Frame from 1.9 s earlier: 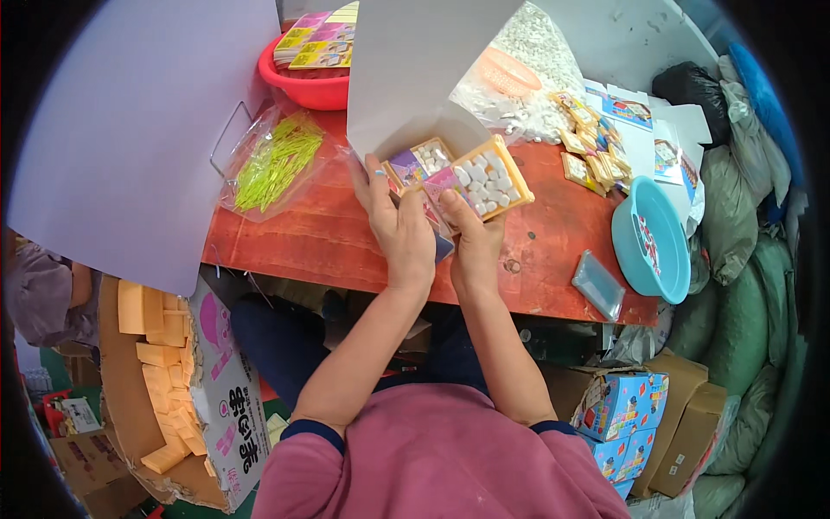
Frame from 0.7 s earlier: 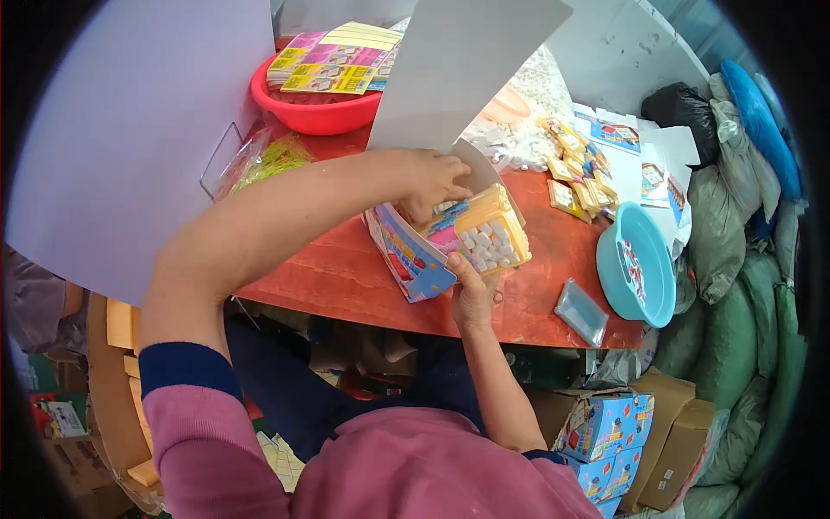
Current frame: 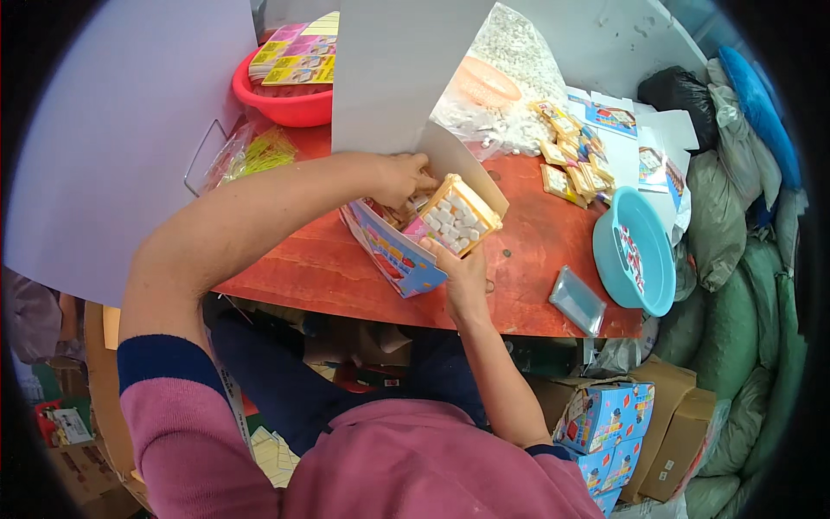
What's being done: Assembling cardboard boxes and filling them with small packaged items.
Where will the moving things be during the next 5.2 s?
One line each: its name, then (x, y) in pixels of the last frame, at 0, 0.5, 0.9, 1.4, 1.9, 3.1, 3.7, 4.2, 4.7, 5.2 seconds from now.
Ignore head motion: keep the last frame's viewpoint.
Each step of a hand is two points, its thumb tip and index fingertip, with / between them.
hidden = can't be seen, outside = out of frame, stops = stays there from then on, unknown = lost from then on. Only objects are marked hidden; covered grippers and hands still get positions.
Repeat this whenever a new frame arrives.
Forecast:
blue cardboard display box with white lid: (409, 227) (417, 232) (416, 231) (415, 232) (353, 200) (341, 196) stops
stack of candy packs with pink label on top: (451, 218) (446, 209) (439, 216) (415, 225) (358, 205) stops
stack of yellow-label candy packs: hidden hidden hidden hidden hidden (510, 217) (495, 208) (494, 203) (473, 183) (480, 206)
purple-label candy pack: hidden hidden hidden hidden hidden (540, 117) (540, 117) (539, 113) (504, 185) (493, 191)
left hand: (403, 220)/(438, 188) (403, 209)/(413, 186) (408, 204)/(413, 181) (399, 208)/(416, 179) (341, 184)/(357, 158) (487, 186)/(513, 197) (461, 174)/(499, 178) (474, 177)/(495, 182) (467, 176)/(493, 176) (463, 182)/(492, 175)
right hand: (424, 238)/(443, 213) (421, 229)/(430, 214) (417, 242)/(453, 262) (419, 249)/(416, 209) (341, 222)/(347, 189) (520, 219)/(534, 192) (571, 162)/(599, 163) (526, 121)/(555, 118) (505, 207)/(528, 173) (505, 229)/(540, 186)

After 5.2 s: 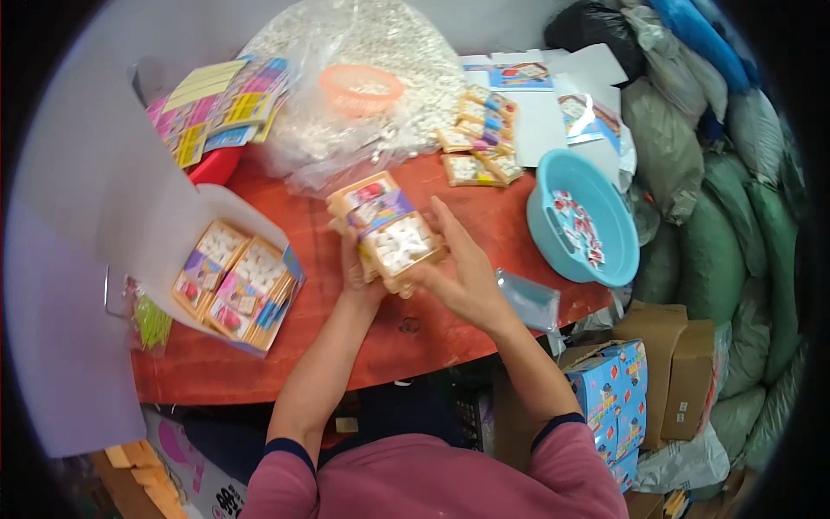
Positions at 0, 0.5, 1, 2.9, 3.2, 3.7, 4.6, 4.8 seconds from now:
stack of yellow-label candy packs: (376, 247) (382, 239) (381, 238) (357, 285) stops
purple-label candy pack: (385, 227) (388, 226) (395, 220) (491, 214) stops
yellow-label candy pack: (472, 170) (471, 172) (468, 181) (437, 222) (445, 227) (447, 227) (410, 268) (407, 269)
left hand: (349, 227)/(389, 199) (335, 223)/(388, 197) (355, 216)/(396, 196) (385, 254)/(374, 255) (382, 269)/(322, 256) (428, 282)/(404, 231) (389, 257)/(407, 253) (366, 254)/(386, 242)
right hand: (407, 269)/(441, 199) (470, 184)/(455, 159) (468, 195)/(459, 151) (449, 238)/(466, 206) (451, 246)/(470, 217) (447, 255)/(473, 222) (422, 278)/(415, 247) (421, 279)/(417, 243)

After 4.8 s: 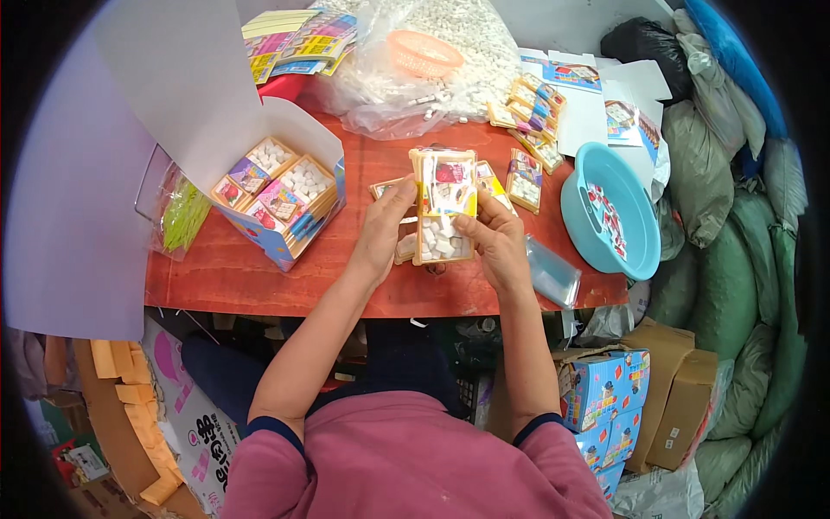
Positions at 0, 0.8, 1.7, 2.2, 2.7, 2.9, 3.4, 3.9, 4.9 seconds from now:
stack of yellow-label candy packs: (396, 208) (410, 223) (416, 228) (403, 231) (392, 229) (394, 226) (418, 233) (407, 220) (435, 221)
purple-label candy pack: (524, 179) (524, 179) (524, 179) (524, 179) (524, 179) (524, 179) (528, 175) (433, 203) (438, 252)
yellow-label candy pack: (445, 205) (410, 211) (412, 220) (401, 226) (390, 224) (393, 222) hidden hidden hidden
small stack of yellow-label candy packs: hidden (461, 212) (461, 212) (461, 212) (456, 204) (444, 196) (423, 225) hidden hidden
yellow-label candy pack: (492, 188) (492, 188) (493, 176) (535, 166) (541, 148) stops
left hand: (410, 181)/(429, 180) (402, 201)/(394, 217) (389, 212)/(410, 204) (380, 216)/(397, 212) (370, 213)/(375, 206) (371, 206)/(386, 201) (412, 220)/(413, 207) (413, 208)/(408, 198) (435, 282)/(412, 190)
right hand: (457, 216)/(457, 187) (418, 212)/(429, 201) (484, 191)/(505, 182) (516, 184)/(539, 171) (450, 225)/(475, 195) (437, 225)/(463, 184) (521, 186)/(553, 164) (426, 243)/(458, 197) (420, 293)/(418, 224)

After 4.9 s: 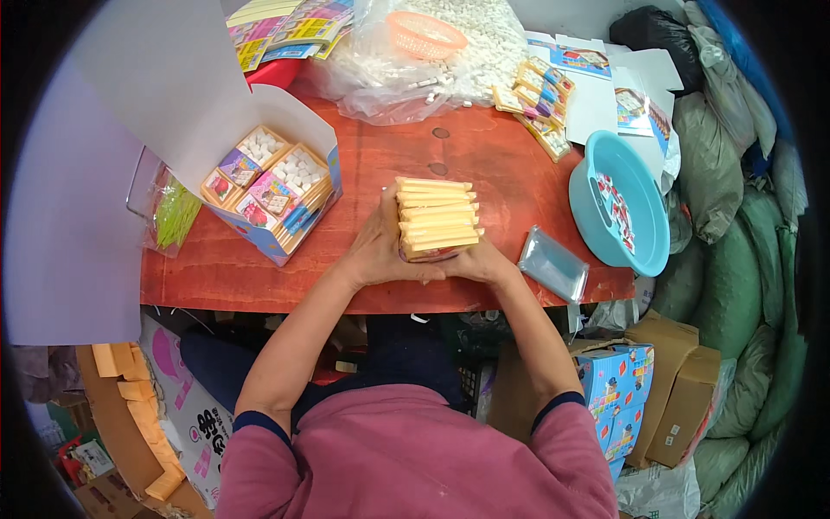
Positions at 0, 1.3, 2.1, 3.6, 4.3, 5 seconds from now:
blue cardboard display box with white lid: (272, 191) (272, 191) (300, 178) (273, 169) stops
stack of yellow-label candy packs: (437, 214) (412, 215) (248, 157) (256, 146) stops
purple-label candy pack: (441, 247) (422, 208) (242, 141) (237, 134) stops
yellow-label candy pack: (547, 138) (547, 138) (547, 138) (547, 138) (547, 138) (481, 180)
left hand: (437, 278)/(413, 182) (402, 239)/(336, 164) (179, 146)/(198, 134) (202, 155)/(193, 139) (396, 323)/(402, 285) (397, 308)/(403, 274)
right hand: (421, 289)/(419, 215) (421, 218)/(402, 195) (236, 139)/(246, 136) (338, 72)/(350, 88) (532, 73)/(565, 72) (477, 142)/(501, 139)

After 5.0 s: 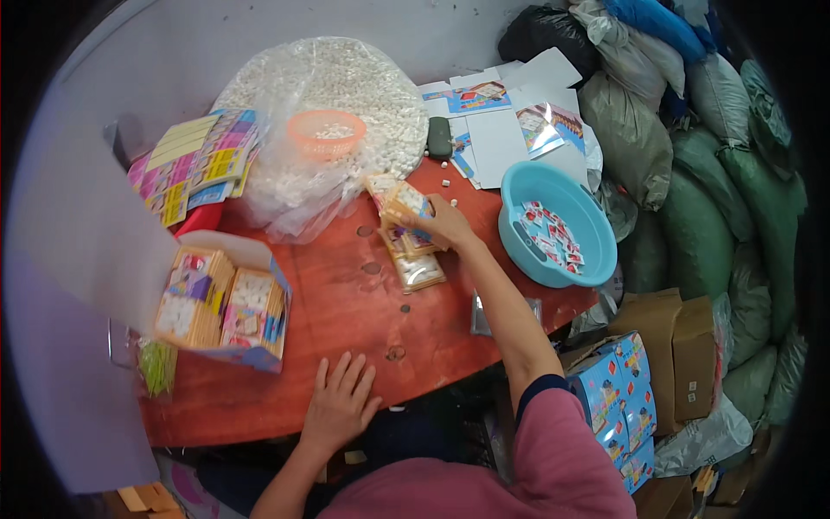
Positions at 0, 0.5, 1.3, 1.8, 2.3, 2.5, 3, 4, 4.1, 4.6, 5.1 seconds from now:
yellow-label candy pack: (415, 257) (369, 264) stops
blue-label candy pack: hidden (341, 329) (351, 322) (373, 317) (334, 333) (334, 334) (326, 340) (326, 340) (326, 340) (326, 334) (344, 373)
blue-label candy pack: hidden (434, 268) (382, 313) (393, 295) (442, 260) (435, 284) (395, 307) (375, 351) (373, 356) (304, 420) (324, 388)
left hand: (375, 400)/(369, 370) (334, 331)/(355, 305) (358, 318)/(361, 298) (387, 309)/(386, 288) (343, 335)/(313, 310) (338, 343)/(301, 310) (385, 354)/(386, 316) (362, 349)/(369, 334) (361, 355)/(365, 339) (296, 420)/(298, 403) (306, 374)/(331, 351)
right hand: (401, 222)/(424, 208) (350, 322)/(358, 309) (383, 308)/(399, 272) (395, 330)/(397, 274) (449, 268)/(432, 265) (455, 287)/(423, 283) (400, 346)/(389, 318) (400, 344)/(391, 342) (398, 349)/(391, 347) (330, 355)/(347, 308) (360, 389)/(367, 338)

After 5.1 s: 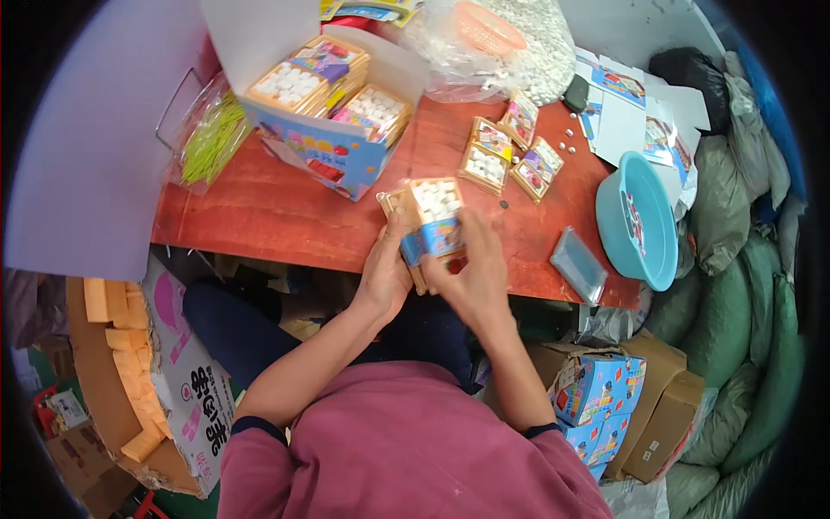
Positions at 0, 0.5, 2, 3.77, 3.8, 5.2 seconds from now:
yellow-label candy pack: (486, 156) (487, 150) (445, 198) (449, 208) (449, 208) hidden
pink-label candy pack: (519, 119) (519, 119) (522, 119) (502, 199) (502, 199) (456, 218)
left hand: (392, 213)/(419, 207) (412, 215)/(415, 205) (438, 196)/(430, 182) (427, 197)/(429, 189) (428, 196)/(430, 188) (452, 218)/(435, 195)
right hand: (433, 257)/(466, 210) (456, 173)/(508, 151) (497, 121)/(534, 126) (539, 184)/(567, 175) (536, 186)/(566, 173) (454, 261)/(499, 201)

